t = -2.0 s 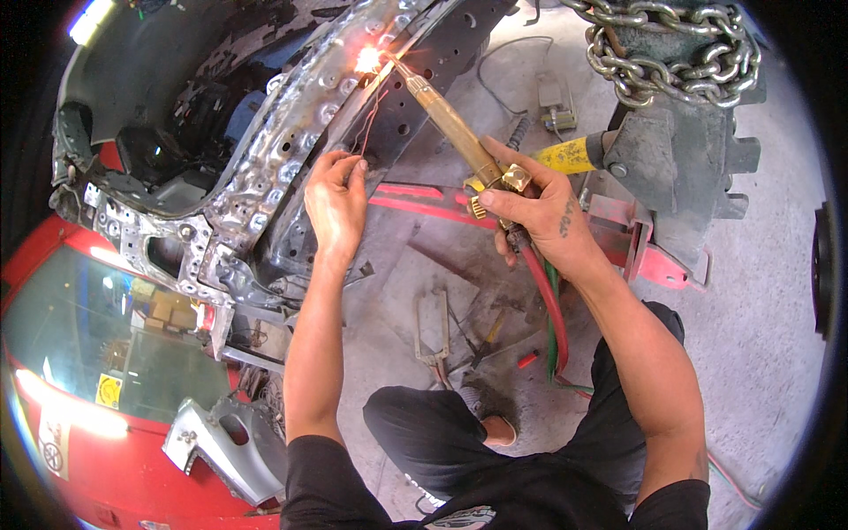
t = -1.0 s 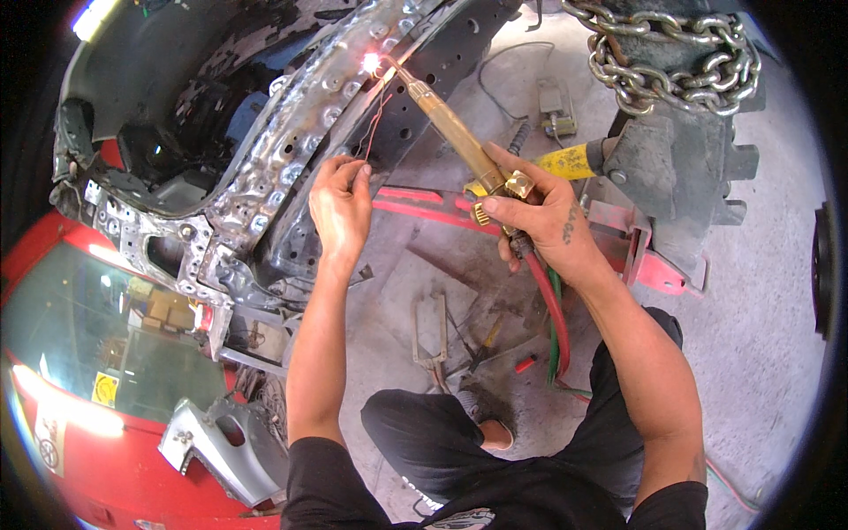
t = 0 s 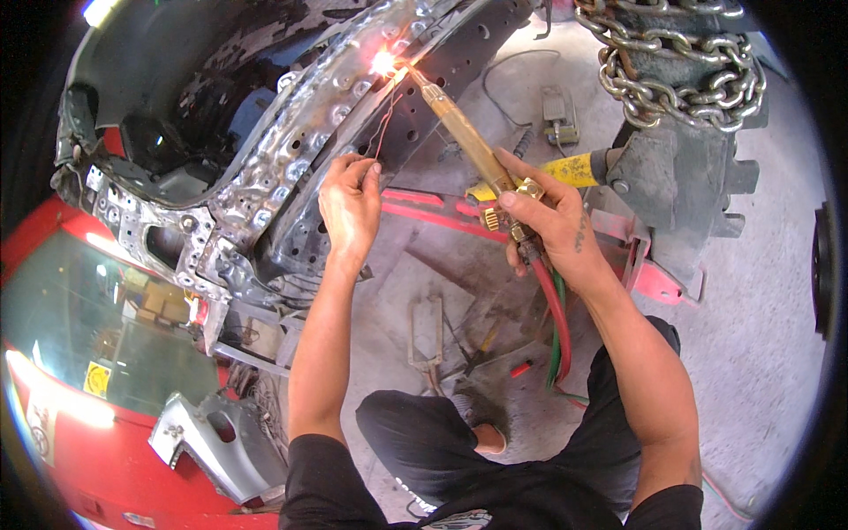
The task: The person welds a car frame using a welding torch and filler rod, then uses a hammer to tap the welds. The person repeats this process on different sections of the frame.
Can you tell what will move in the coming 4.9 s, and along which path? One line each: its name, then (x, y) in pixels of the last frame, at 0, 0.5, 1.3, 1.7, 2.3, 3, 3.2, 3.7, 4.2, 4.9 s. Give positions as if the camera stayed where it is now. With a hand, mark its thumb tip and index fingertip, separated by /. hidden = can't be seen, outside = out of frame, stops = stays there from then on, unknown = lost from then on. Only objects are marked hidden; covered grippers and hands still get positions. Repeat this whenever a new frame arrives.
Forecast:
thin copper-colored filler rod: (384, 125) (386, 132) (414, 179) (389, 131) (390, 124) stops
left hand: (374, 167)/(373, 163) (378, 179)/(374, 175) (411, 253)/(408, 244) (389, 178)/(388, 174) (391, 164)/(388, 161) stops
right hand: (506, 200)/(499, 162) (513, 190)/(498, 165) (509, 193)/(497, 166) (519, 187)/(508, 159) stops

